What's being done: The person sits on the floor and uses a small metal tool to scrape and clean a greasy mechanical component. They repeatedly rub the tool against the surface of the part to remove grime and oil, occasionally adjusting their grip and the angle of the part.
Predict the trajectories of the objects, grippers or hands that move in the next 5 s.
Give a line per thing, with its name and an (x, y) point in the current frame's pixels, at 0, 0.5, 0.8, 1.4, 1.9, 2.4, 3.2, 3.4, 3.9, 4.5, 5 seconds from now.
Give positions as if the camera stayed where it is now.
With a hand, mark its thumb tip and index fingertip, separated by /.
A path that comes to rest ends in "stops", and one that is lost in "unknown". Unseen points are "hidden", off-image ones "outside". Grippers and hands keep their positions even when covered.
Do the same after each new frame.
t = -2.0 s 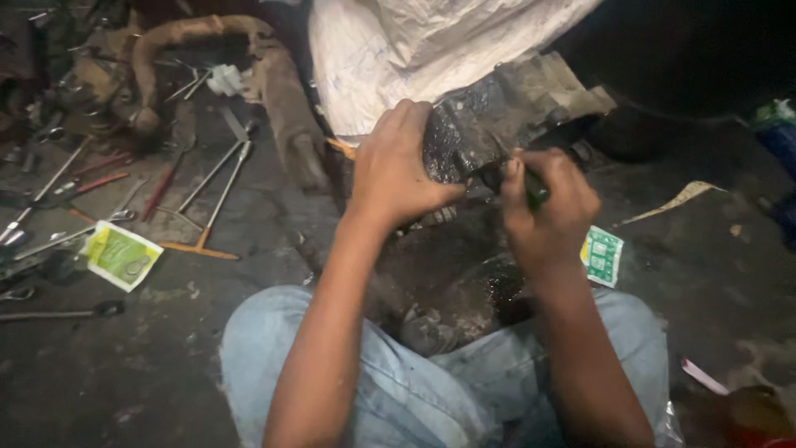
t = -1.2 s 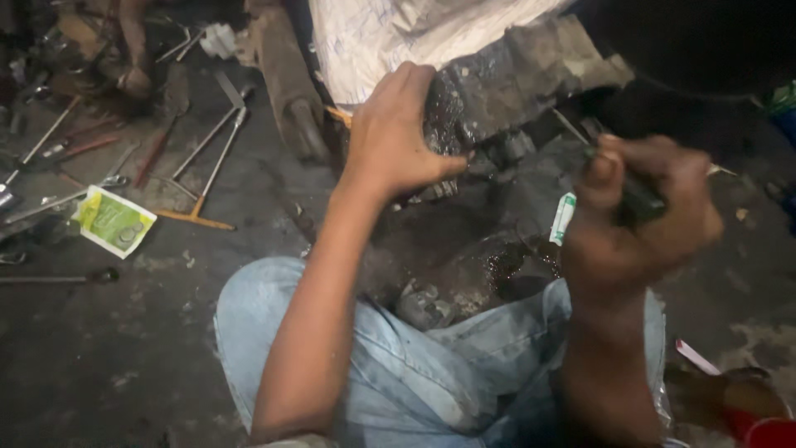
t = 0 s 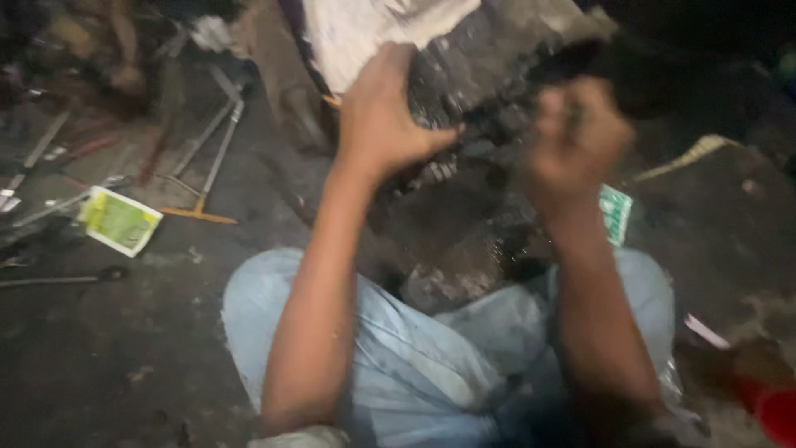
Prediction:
greasy metal engine casing: (495, 77) (489, 73) (485, 69) (487, 74) (482, 68) (491, 63) (475, 65) (461, 64) (481, 58) (486, 73) (484, 68)
green-handled screwdriver: (570, 118) (548, 124) (523, 129) (559, 144) (526, 120) (526, 105) (521, 82) (494, 85) (533, 68) (532, 104) (539, 118)
left hand: (456, 127)/(412, 47) (449, 135)/(407, 57) (448, 134)/(402, 57) (444, 134)/(404, 56) (447, 137)/(403, 60) (448, 138)/(408, 57) (447, 132)/(399, 59) (452, 129)/(401, 63) (448, 117)/(401, 50) (445, 138)/(402, 59) (445, 131)/(401, 64)
right hand: (541, 80)/(547, 98) (524, 105)/(544, 106) (499, 102)/(516, 111) (567, 130)/(573, 141) (513, 86)/(526, 105) (510, 78)/(523, 99) (490, 59)/(521, 85) (468, 43)/(504, 75) (525, 36)/(546, 67) (506, 86)/(523, 100) (541, 101)/(555, 107)

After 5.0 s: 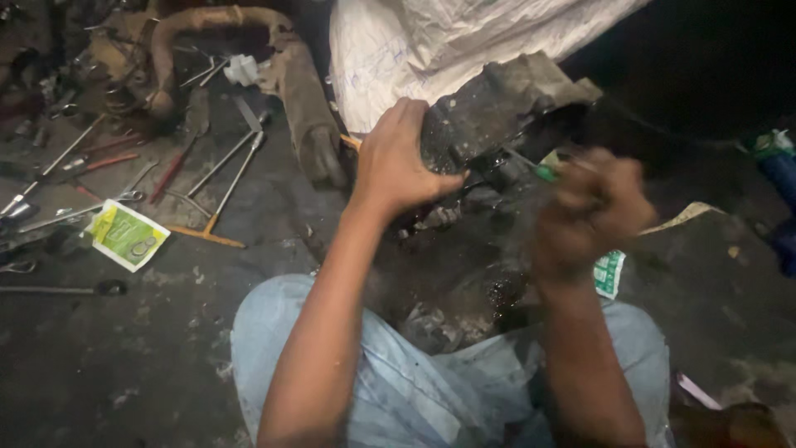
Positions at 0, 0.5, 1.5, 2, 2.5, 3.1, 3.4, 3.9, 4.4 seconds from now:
greasy metal engine casing: (498, 124) (500, 130) (509, 120) (518, 127) (530, 129) (536, 129) (546, 136) (549, 131) (543, 128)
green-handled screwdriver: (547, 173) (521, 161) (527, 158) (548, 130) (568, 155) (573, 158) (591, 180) (552, 166) (545, 171)
left hand: (459, 175)/(424, 114) (470, 189)/(438, 115) (471, 182)/(441, 114) (490, 189)/(456, 110) (494, 187)/(463, 120) (499, 194)/(469, 121) (502, 196)/(480, 124) (499, 199)/(476, 127) (495, 198)/(471, 122)
right hand: (550, 159)/(561, 165) (539, 126)/(544, 159) (516, 147)/(520, 135) (538, 128)/(548, 127) (555, 147)/(565, 142) (558, 152)/(569, 150) (575, 171)/(589, 170) (539, 161)/(559, 164) (529, 164)/(545, 164)

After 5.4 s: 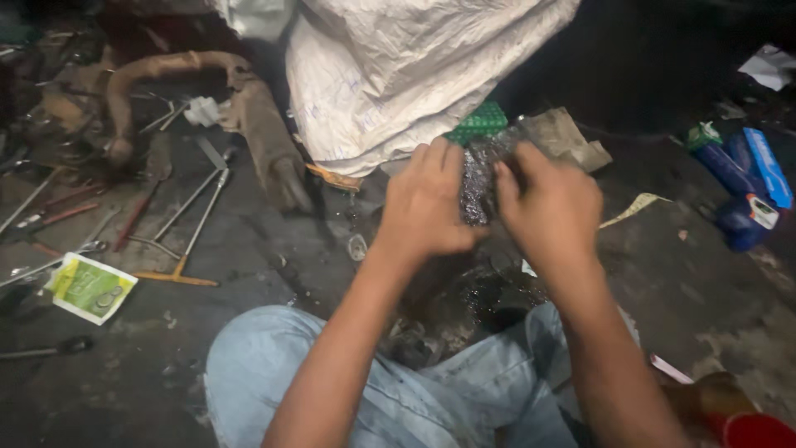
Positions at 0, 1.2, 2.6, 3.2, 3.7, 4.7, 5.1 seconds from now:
greasy metal engine casing: (516, 149) (518, 149) (526, 166) (526, 152) (516, 151) (512, 148) (495, 146)
green-handled screwdriver: (514, 169) (500, 174) (534, 182) (585, 197) (544, 185) (519, 178) (517, 171)
left hand: (483, 228)/(459, 161) (481, 222)/(450, 149) (493, 236)/(473, 167) (488, 222)/(459, 157) (485, 219)/(454, 149) (479, 219)/(447, 150) (468, 212)/(431, 150)
right hand: (500, 171)/(517, 174) (497, 175)/(511, 174) (516, 181)/(533, 180) (557, 176)/(564, 185) (527, 155)/(545, 188) (513, 163)/(538, 190) (507, 145)/(529, 163)

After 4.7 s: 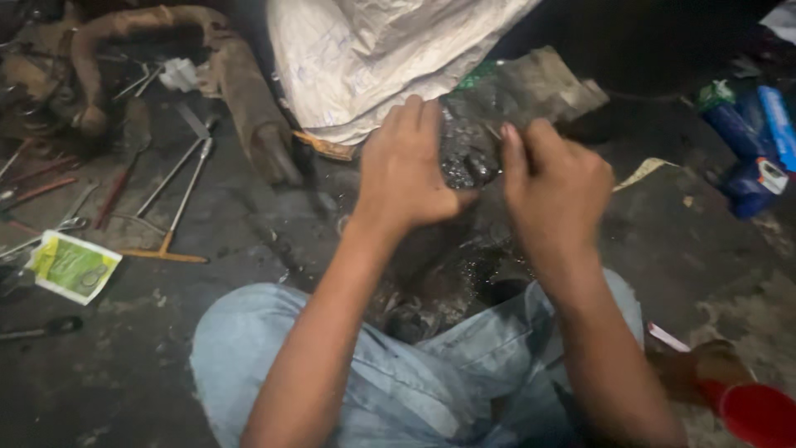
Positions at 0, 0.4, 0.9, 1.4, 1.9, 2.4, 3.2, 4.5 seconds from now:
greasy metal engine casing: (507, 112) (489, 110) (486, 114) (484, 113) (487, 117) (485, 119) (503, 127) (510, 130)
green-handled screwdriver: (512, 144) (511, 137) (519, 174) (514, 152) (537, 153) (544, 126) (552, 142) (580, 151)
left hand: (471, 191)/(435, 116) (460, 183)/(419, 115) (453, 181)/(411, 118) (451, 181)/(409, 115) (456, 190)/(413, 125) (455, 199)/(417, 128) (468, 205)/(435, 129) (473, 206)/(440, 138)
right hand: (507, 128)/(533, 158) (501, 108)/(525, 128) (499, 175)/(509, 165) (501, 156)/(513, 147) (511, 148)/(523, 139) (510, 128)/(522, 118) (526, 146)/(544, 136) (556, 146)/(556, 119)

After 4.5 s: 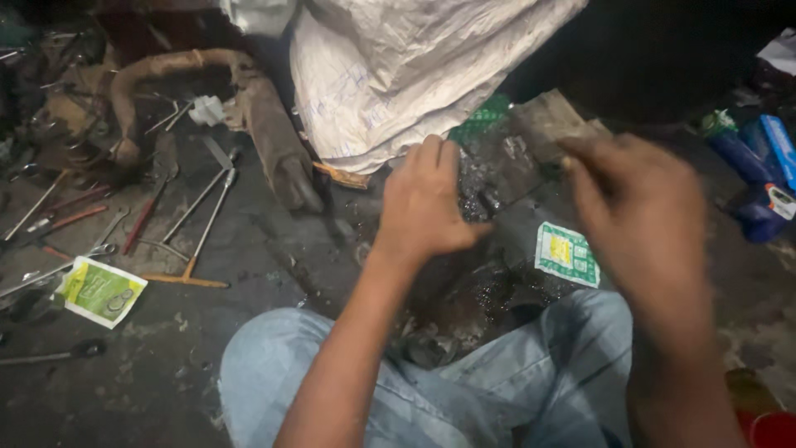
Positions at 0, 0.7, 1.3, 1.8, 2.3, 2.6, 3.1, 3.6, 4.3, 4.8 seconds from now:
greasy metal engine casing: (520, 152) (495, 170) (506, 150) (512, 152) (512, 151) (515, 154) (498, 135) (413, 134) (386, 162) (363, 172)
green-handled screwdriver: (590, 172) (550, 160) (526, 155) (538, 167) (534, 187) (541, 177) (519, 183) (534, 190) (549, 197) (537, 203)
left hand: (485, 224)/(453, 160) (482, 206)/(453, 137) (472, 221)/(446, 149) (476, 226)/(452, 152) (475, 219)/(449, 150) (474, 224)/(454, 152) (472, 200)/(433, 133) (404, 178)/(325, 129) (356, 174)/(308, 137) (330, 192)/(295, 139)
right hand: (567, 167)/(566, 142) (545, 165)/(547, 149) (520, 153)/(544, 157) (524, 165)/(542, 162) (520, 179)/(537, 178) (523, 170)/(540, 163) (504, 176)/(523, 179) (328, 254)/(331, 243) (563, 183)/(546, 189) (550, 188)/(537, 193)

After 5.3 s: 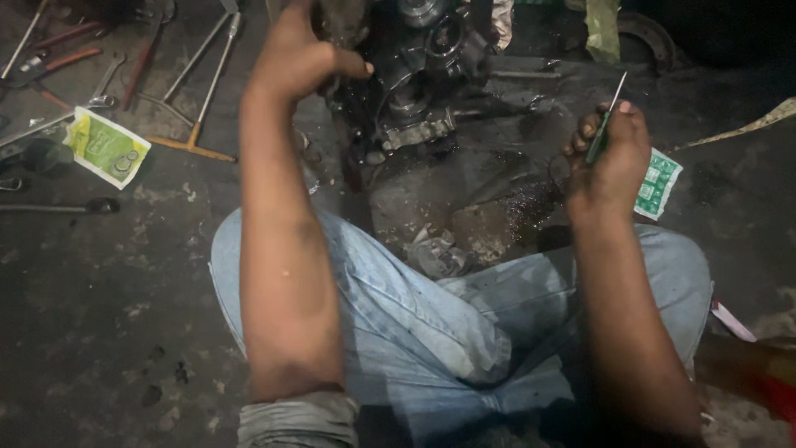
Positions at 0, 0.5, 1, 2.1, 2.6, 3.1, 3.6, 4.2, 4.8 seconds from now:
greasy metal engine casing: (410, 62) (406, 64) (414, 59) (421, 71) (422, 75) (423, 67) (420, 68) (417, 80) (416, 77)
green-handled screwdriver: (604, 124) (673, 132) hidden (596, 140) (591, 142) (594, 142) (588, 140) (584, 122) outside
left hand: (357, 72)/(336, 6) (358, 73)/outside (361, 89)/(326, 27) (380, 109)/(338, 32) (344, 39)/(341, 41) (352, 50)/(347, 35) (320, 73)/(348, 42) (323, 82)/(354, 56) (332, 81)/(362, 56)
right hand: (623, 103)/(605, 110) (694, 112)/(673, 113) (728, 121)/(710, 129) (599, 141)/(593, 146) (592, 144)/(586, 149) (595, 143)/(590, 148) (591, 141)/(585, 145) (584, 120)/(587, 128) outside

